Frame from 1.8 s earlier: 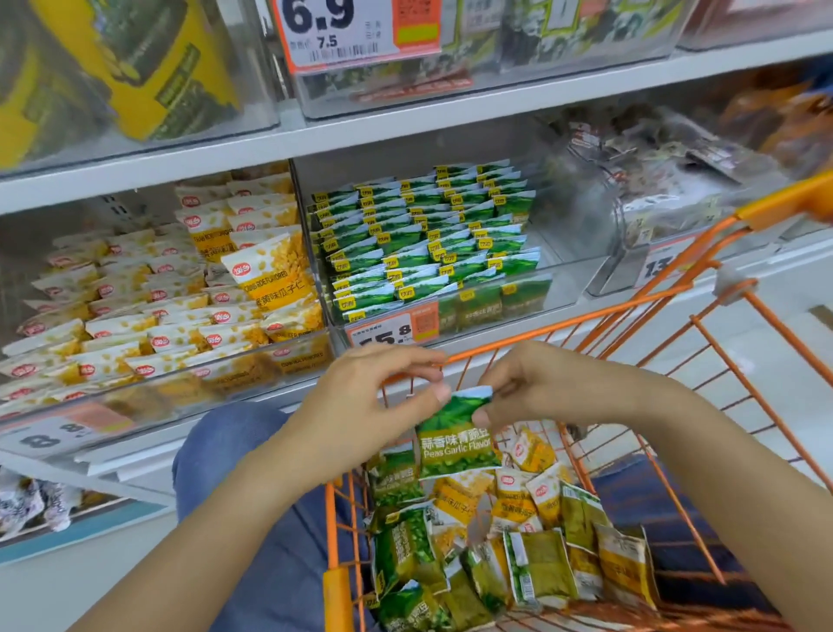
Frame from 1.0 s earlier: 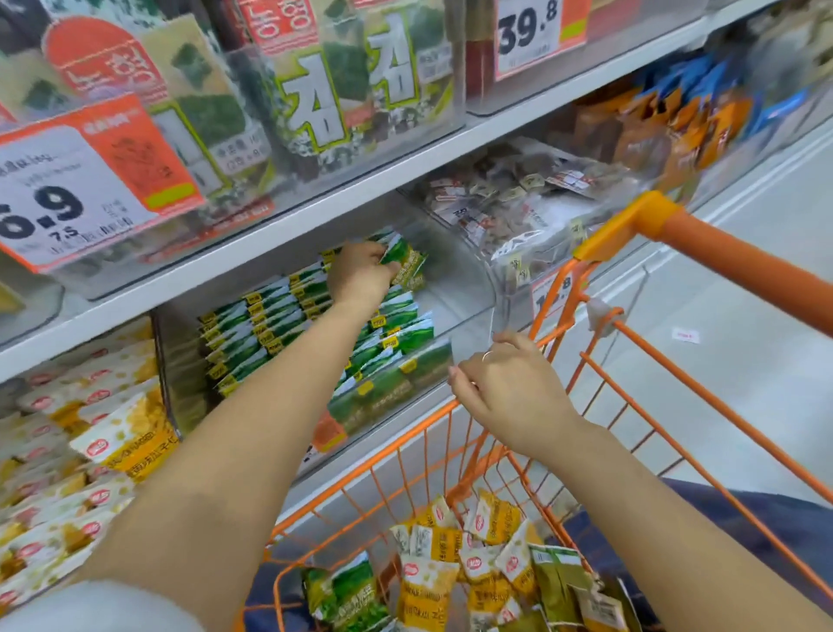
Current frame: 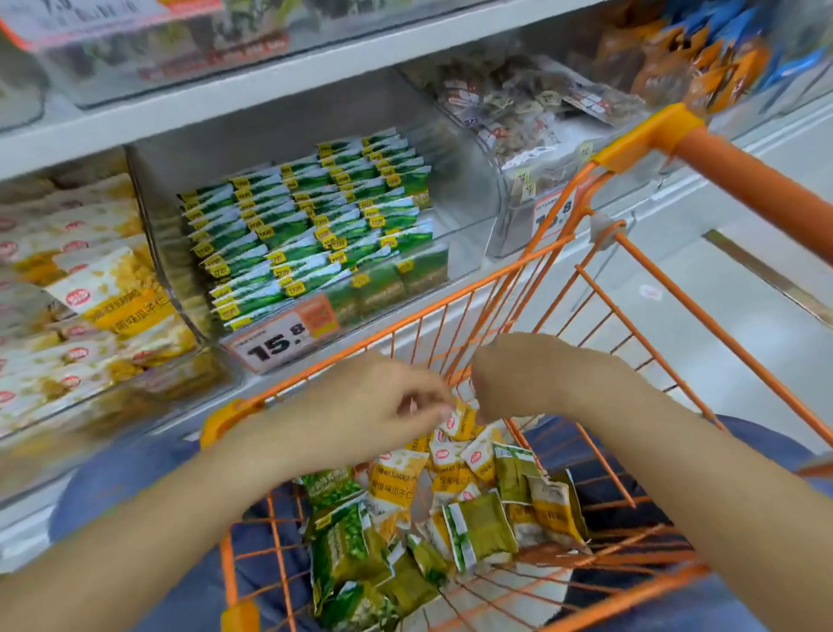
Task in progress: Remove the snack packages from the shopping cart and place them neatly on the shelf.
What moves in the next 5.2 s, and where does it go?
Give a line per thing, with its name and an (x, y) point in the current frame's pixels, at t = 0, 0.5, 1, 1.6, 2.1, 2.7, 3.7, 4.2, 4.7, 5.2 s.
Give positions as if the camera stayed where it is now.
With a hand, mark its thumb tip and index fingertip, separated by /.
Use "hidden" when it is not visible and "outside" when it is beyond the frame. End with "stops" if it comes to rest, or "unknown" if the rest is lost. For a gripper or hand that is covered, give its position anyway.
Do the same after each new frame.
green garlic pea packet: (515, 472) (509, 477) (454, 406) (411, 152) (419, 187) (423, 195) stops
yellow sunflower seed packet: (407, 434) (407, 434) (407, 434) (407, 434) (407, 434) (407, 434) (391, 411) (118, 343) outside (39, 267)
left hand: (456, 405)/(452, 415) (407, 438)/(392, 424) (455, 414)/(448, 386) (420, 152)/(393, 139) (421, 184)/(407, 173) (424, 166)/(425, 176) (366, 412)/(373, 396) (137, 357)/(117, 329) (10, 292)/outside (67, 282)/(21, 275)
right hand: (469, 415)/(498, 398) (500, 505)/(536, 478) (459, 383)/(456, 382) (462, 256)/(462, 285) (461, 255)/(466, 288) (437, 264)/(438, 273) (398, 402)/(427, 393) (122, 329)/(127, 302) (122, 314)/(116, 230) (196, 325)/(170, 271)

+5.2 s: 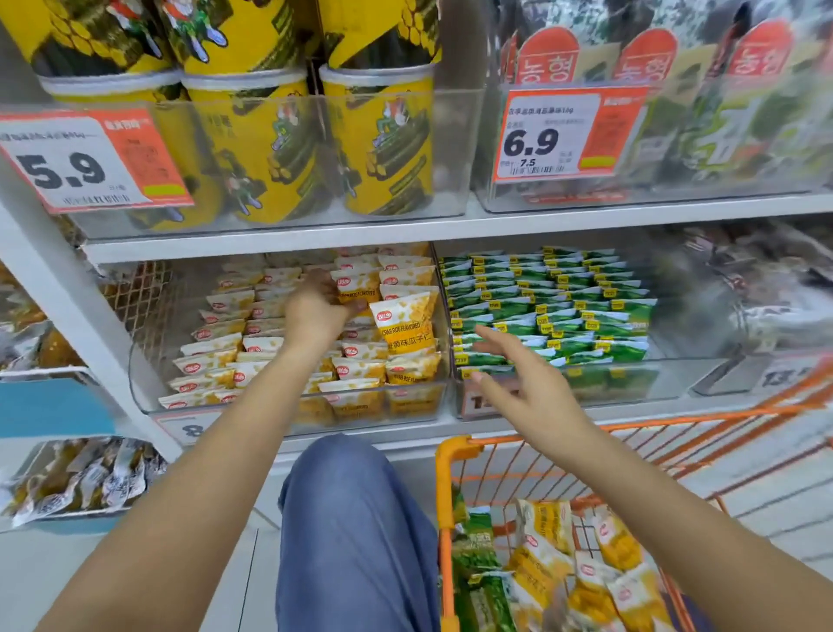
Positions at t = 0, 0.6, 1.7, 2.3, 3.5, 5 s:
green garlic pea packet: (474, 538) (469, 535) (665, 408) (652, 288) (648, 328) (648, 328)
yellow sunflower seed packet: (639, 598) (639, 598) (639, 598) (639, 598) (639, 598) (337, 299)
left hand: (367, 301)/(341, 288) (466, 443)/(484, 430) (689, 413)/(655, 386) (650, 284)/(630, 276) (603, 527)/(569, 522) (336, 301)/(312, 294)
right hand: (472, 367)/(468, 322) (461, 519)/(493, 513) (683, 387)/(683, 382) (707, 392)/(686, 412) (676, 575)/(684, 589) (476, 383)/(485, 379)

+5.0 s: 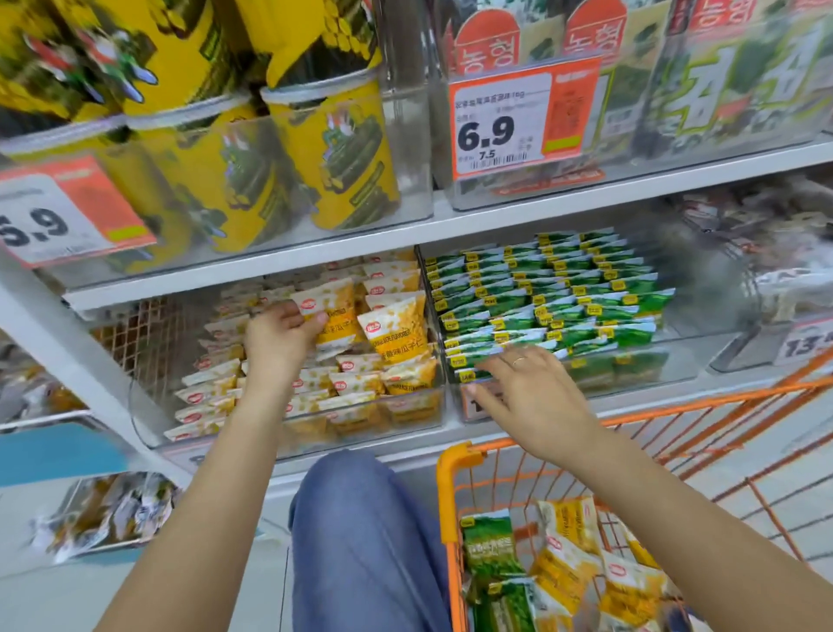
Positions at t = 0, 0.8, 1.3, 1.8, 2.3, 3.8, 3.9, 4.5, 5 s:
yellow sunflower seed packet: (328, 313) (348, 315) stops
green garlic pea packet: (488, 542) (495, 549) (516, 510) (601, 380) (661, 284) (657, 318) stops
green garlic pea packet: (504, 607) (504, 607) (504, 607) (504, 607) hidden (504, 594) (500, 594) (575, 429) (651, 353)
left hand: (325, 315)/(302, 311) (525, 496)/(535, 495) (528, 463)/(522, 425) (617, 391)/(602, 364) (664, 291)/(652, 282) (547, 527)/(537, 511) (553, 518)/(540, 500) (593, 449)/(577, 425) (647, 361)/(647, 353)
right hand: (470, 385)/(483, 378) (514, 573)/(497, 542) (533, 476)/(533, 485) (620, 381)/(618, 363) (715, 370)/(678, 380) (519, 555)/(554, 584) (504, 559)/(520, 582) (589, 455)/(565, 442) (670, 382)/(670, 362)

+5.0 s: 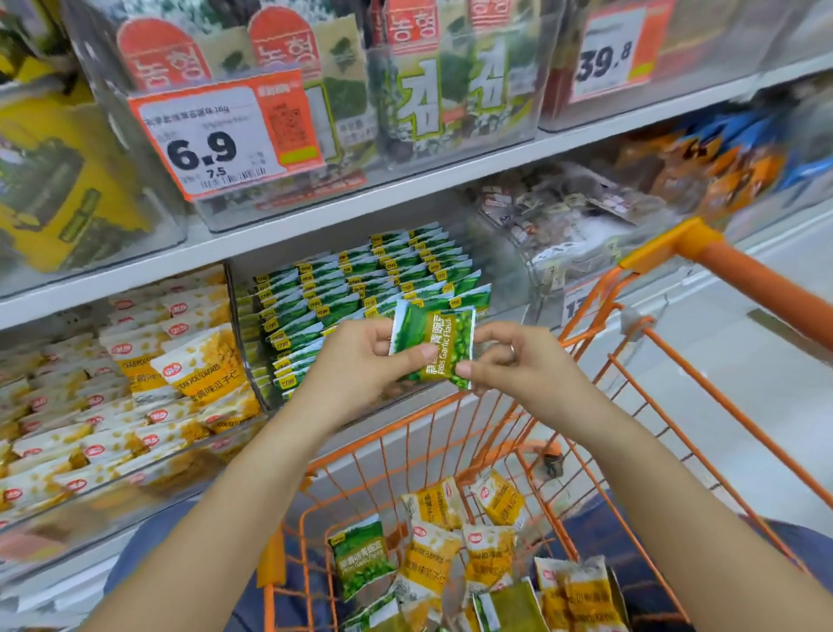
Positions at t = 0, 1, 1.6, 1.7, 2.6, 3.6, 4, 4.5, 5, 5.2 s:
green garlic pea packet: (433, 343) (484, 308) stops
yellow sunflower seed packet: (488, 558) (488, 558) (488, 558) (488, 558) (335, 435) (154, 375) (134, 391) stops
yellow sunflower seed packet: (428, 560) (428, 560) (428, 560) (428, 560) (428, 560) (428, 560) (428, 560) (423, 566) (388, 500) (265, 447)
left hand: (435, 350)/(436, 341) (486, 313)/(465, 299) (435, 524)/(434, 522) (427, 530)/(425, 516) (345, 456)/(350, 447) (164, 379)/(140, 385) (284, 431)/(300, 428) (392, 496)/(399, 480) (403, 499)/(381, 469) (279, 456)/(245, 427)
right hand: (457, 365)/(457, 346) (512, 342)/(503, 361) (493, 502)/(482, 495) (504, 534)/(502, 518) (331, 401)/(355, 402) (294, 429)/(283, 375) (364, 478)/(373, 480) (425, 548)/(444, 540) (385, 472)/(391, 465) (311, 407)/(306, 398)

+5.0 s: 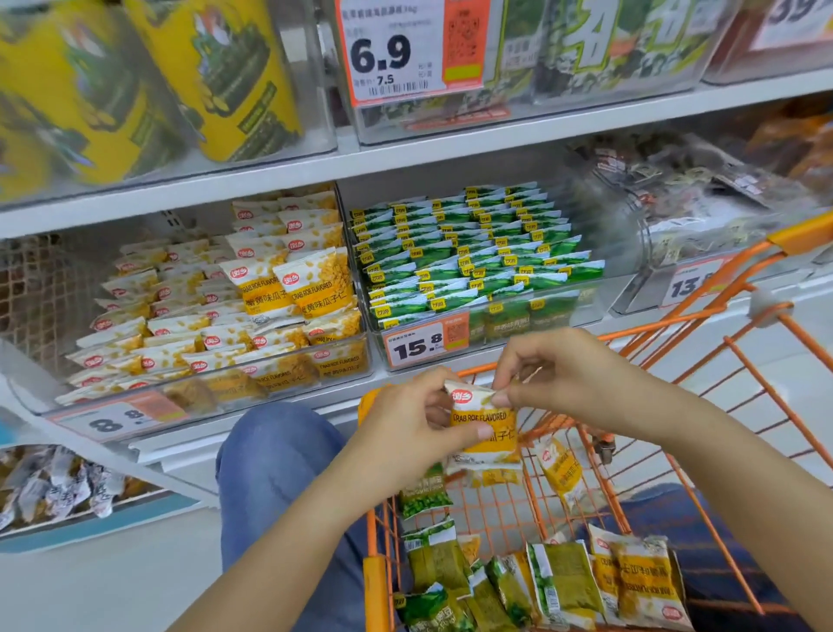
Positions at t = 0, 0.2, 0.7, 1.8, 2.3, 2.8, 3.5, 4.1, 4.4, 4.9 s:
yellow sunflower seed packet: (259, 287) (259, 287) (259, 287) (259, 287) (259, 287) (259, 287) (254, 332) (244, 284) (257, 298) (257, 298)
yellow sunflower seed packet: (483, 427) (381, 355) (172, 258) (210, 214) stops
green garlic pea packet: (564, 579) (564, 579) (564, 579) (564, 579) (564, 579) (535, 516) (351, 360) (362, 325) (375, 328) (419, 312)
left hand: (499, 429)/(475, 400) (396, 365)/(363, 335) (167, 252)/(147, 249) (297, 311)/(310, 306) (450, 427)/(468, 431) (403, 378)/(419, 366) (263, 341)/(244, 315) (242, 282)/(237, 248) (232, 252)/(229, 231) (415, 330)/(404, 307)
right hand: (485, 401)/(495, 395) (428, 326)/(423, 318) (315, 283)/(346, 216) (402, 311)/(393, 301) (545, 529)/(535, 496) (527, 553)/(521, 506) (319, 371)/(336, 370) (352, 338)/(352, 322) (371, 338)/(365, 317) (457, 290)/(445, 264)

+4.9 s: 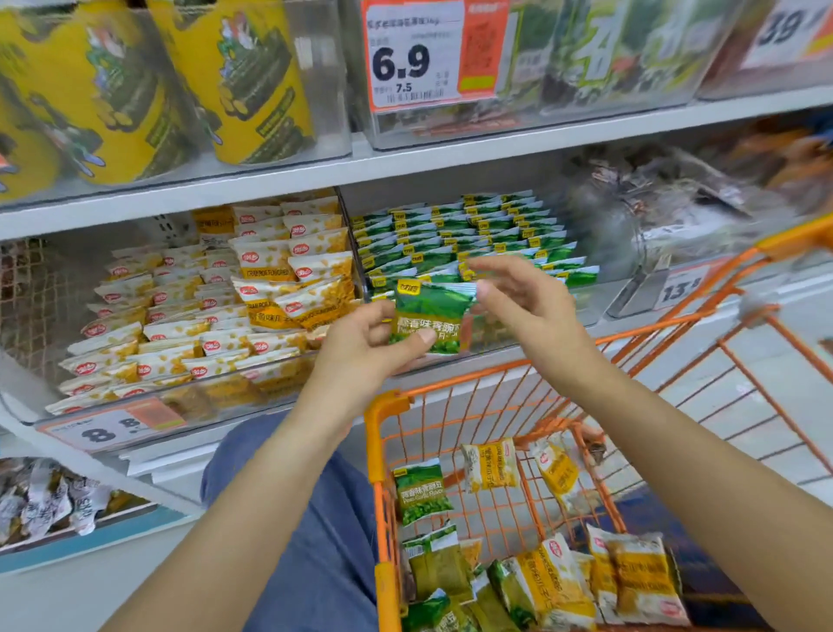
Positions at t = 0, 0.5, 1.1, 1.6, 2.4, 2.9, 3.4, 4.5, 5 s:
green garlic pea packet: (432, 315) (614, 231) (575, 269) (576, 271) (578, 276) (578, 276) hidden hidden hidden
green garlic pea packet: (512, 593) (512, 593) (512, 593) (512, 593) (525, 590) (556, 353) (582, 247) (599, 288) (624, 277)
left hand: (430, 333)/(419, 311) (565, 274)/(550, 248) (565, 284)/(540, 291) (554, 386)/(559, 386) (471, 458)/(456, 452) (585, 347)/(566, 345) (580, 250)/(571, 239) (594, 300)/(577, 290) (556, 361)/(548, 366)
right hand: (473, 293)/(460, 268) (618, 234)/(623, 215) (597, 257)/(582, 260) (573, 270)/(562, 275) (507, 596)/(540, 581) (571, 364)/(544, 353) (623, 316)/(611, 319) (632, 311)/(605, 314) (531, 381)/(528, 393)

